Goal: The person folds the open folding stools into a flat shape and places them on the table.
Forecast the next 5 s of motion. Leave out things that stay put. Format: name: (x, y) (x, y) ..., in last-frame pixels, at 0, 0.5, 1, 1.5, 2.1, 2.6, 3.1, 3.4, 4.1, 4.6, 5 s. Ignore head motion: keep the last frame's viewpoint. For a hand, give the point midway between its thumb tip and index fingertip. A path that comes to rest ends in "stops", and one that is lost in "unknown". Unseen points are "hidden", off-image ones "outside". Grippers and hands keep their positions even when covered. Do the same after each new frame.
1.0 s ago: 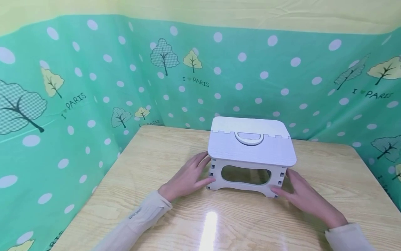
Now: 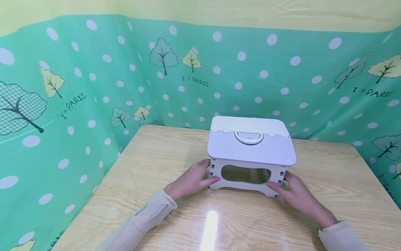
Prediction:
right hand: (269, 173) (267, 175) (266, 178) stops

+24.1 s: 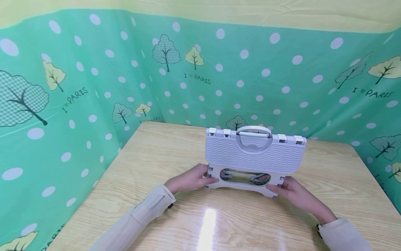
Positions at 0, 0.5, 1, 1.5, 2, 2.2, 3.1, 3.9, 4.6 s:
left hand: (220, 177) (220, 178) (220, 177) (220, 177) (219, 178) (219, 178) (212, 168) stops
right hand: (267, 185) (266, 184) (266, 184) (266, 183) (267, 184) (267, 185) (276, 178) (273, 178) (272, 180)

